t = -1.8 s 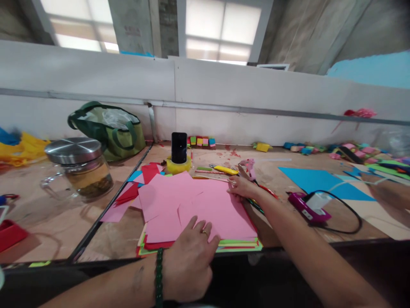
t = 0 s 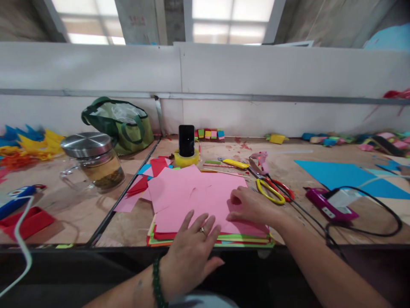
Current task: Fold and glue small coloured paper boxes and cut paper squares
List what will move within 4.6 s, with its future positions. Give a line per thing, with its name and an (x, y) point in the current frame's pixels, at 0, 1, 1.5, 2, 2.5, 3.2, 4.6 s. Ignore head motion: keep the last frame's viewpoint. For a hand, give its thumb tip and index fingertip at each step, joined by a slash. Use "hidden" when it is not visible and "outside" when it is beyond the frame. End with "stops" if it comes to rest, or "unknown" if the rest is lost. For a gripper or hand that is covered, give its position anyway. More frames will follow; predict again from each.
pink paper sheet: (213, 208) (204, 211) (216, 211) (214, 219) (212, 211) (211, 212) (209, 217)
left hand: (223, 259)/(222, 227) (193, 253)/(199, 233) (187, 214)/(200, 201) (180, 222)/(198, 218) (193, 206)/(182, 212) (195, 206)/(182, 214) (197, 220)/(207, 220)
right hand: (227, 217)/(234, 204) (220, 210)/(218, 191) (237, 186)/(233, 181) (236, 236)/(226, 221) (227, 211)/(238, 218) (228, 211)/(237, 218) (228, 216)/(215, 208)

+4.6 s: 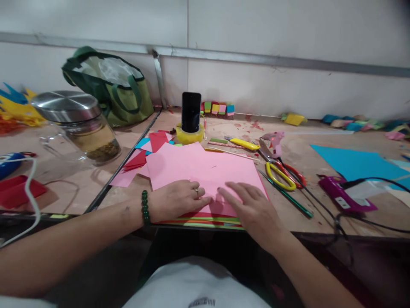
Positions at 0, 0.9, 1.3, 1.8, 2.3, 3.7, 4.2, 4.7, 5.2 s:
pink paper sheet: (213, 198) (213, 194) (212, 194) (217, 195) stops
left hand: (200, 201)/(210, 201) (184, 200)/(191, 202) (188, 200)/(197, 199) (193, 200)/(198, 201) (199, 203)/(208, 202) (186, 205)/(208, 183) (187, 204)/(207, 194) (192, 203)/(209, 200) (191, 204)/(209, 200)
right hand: (234, 200)/(220, 190) (253, 210)/(242, 218) (231, 206)/(225, 211) (254, 194)/(246, 186) (228, 190)/(227, 179) (215, 195)/(207, 184) (213, 200)/(211, 188) (216, 198)/(214, 185) (218, 200)/(217, 185)

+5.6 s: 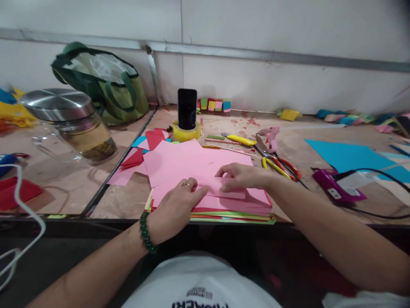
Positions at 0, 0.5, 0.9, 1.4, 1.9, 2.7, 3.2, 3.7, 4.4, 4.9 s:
pink paper sheet: (215, 188) (215, 189) (215, 189) (214, 189) (217, 200) (216, 190) stops
left hand: (188, 200)/(208, 190) (186, 200)/(208, 191) (184, 201)/(206, 185) (194, 194)/(201, 166) (184, 201)/(198, 198) (195, 182)/(185, 189) (194, 183)/(184, 190) (198, 184)/(206, 169) (197, 196)/(210, 196) (197, 195)/(210, 195)
right hand: (221, 191)/(216, 179) (223, 191)/(216, 179) (223, 188)/(216, 179) (214, 198)/(207, 183) (245, 212)/(231, 206) (234, 193)/(247, 205) (234, 193)/(246, 206) (233, 194)/(245, 205) (233, 190)/(246, 203) (233, 189)/(246, 203)

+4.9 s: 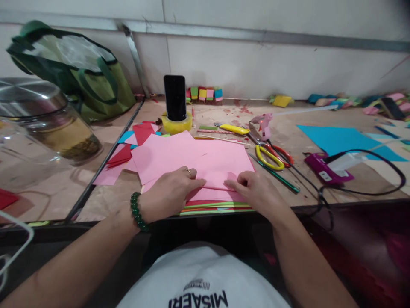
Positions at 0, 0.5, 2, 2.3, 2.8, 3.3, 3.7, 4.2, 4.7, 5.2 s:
left hand: (191, 188)/(205, 187) (187, 190)/(207, 188) (200, 203)/(209, 190) (200, 211)/(208, 194) (199, 210)/(210, 192) (198, 210)/(207, 195) (198, 211)/(209, 194) (199, 215)/(203, 189) (193, 213)/(194, 187) (201, 217)/(203, 192)
right hand: (227, 180)/(241, 192) (226, 180)/(239, 192) (227, 182)/(239, 186) (224, 187)/(213, 182) (225, 196)/(218, 196) (225, 193)/(219, 194) (259, 197)/(250, 199) (229, 199)/(222, 197) (218, 198)/(209, 192) (289, 182)/(286, 177)

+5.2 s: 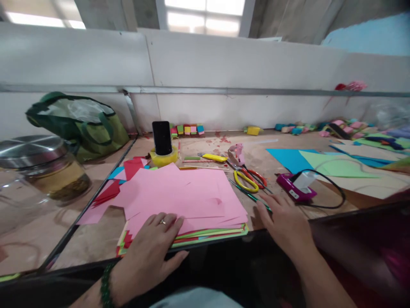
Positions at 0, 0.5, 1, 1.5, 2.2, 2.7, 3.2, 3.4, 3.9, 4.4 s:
pink paper sheet: (195, 210) (201, 211) (202, 215) (203, 218) hidden hidden hidden hidden (203, 217) hidden
green craft knife: (254, 198) (274, 211) (249, 213) (253, 228) (253, 233) (248, 234) (243, 235) (240, 237) (237, 237) (236, 239)
left hand: (182, 249)/(184, 221) (203, 212)/(200, 202) (204, 217)/(198, 214) (203, 218)/(207, 202) unknown
right hand: (260, 203)/(257, 198) (295, 229)/(292, 225) (268, 219)/(265, 222) (265, 226)/(265, 235) (265, 230)/(264, 239) unknown

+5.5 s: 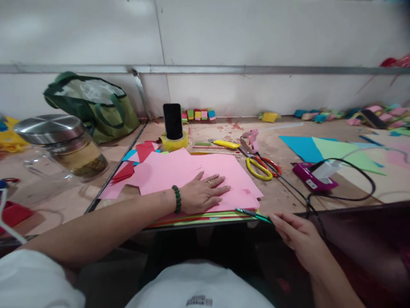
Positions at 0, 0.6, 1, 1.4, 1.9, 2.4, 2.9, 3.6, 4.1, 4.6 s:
pink paper sheet: (221, 199) (224, 200) (224, 199) (224, 199) (225, 199) (218, 194) (213, 194) (209, 189) (198, 176) (195, 172)
green craft knife: (258, 216) (255, 218) (244, 219) (235, 220) (233, 237) (252, 174) (252, 176) stops
narrow pink paper strip: hidden hidden hidden hidden hidden hidden (221, 183) (249, 161) stops
right hand: (268, 216)/(265, 221) (266, 218)/(261, 222) (259, 220)/(256, 227) (249, 219)/(248, 228) (260, 224)/(259, 232) (265, 186)/(259, 182) (240, 179)/(241, 183) (230, 188)/(230, 176) (220, 194)/(218, 183) (220, 188)/(216, 184)

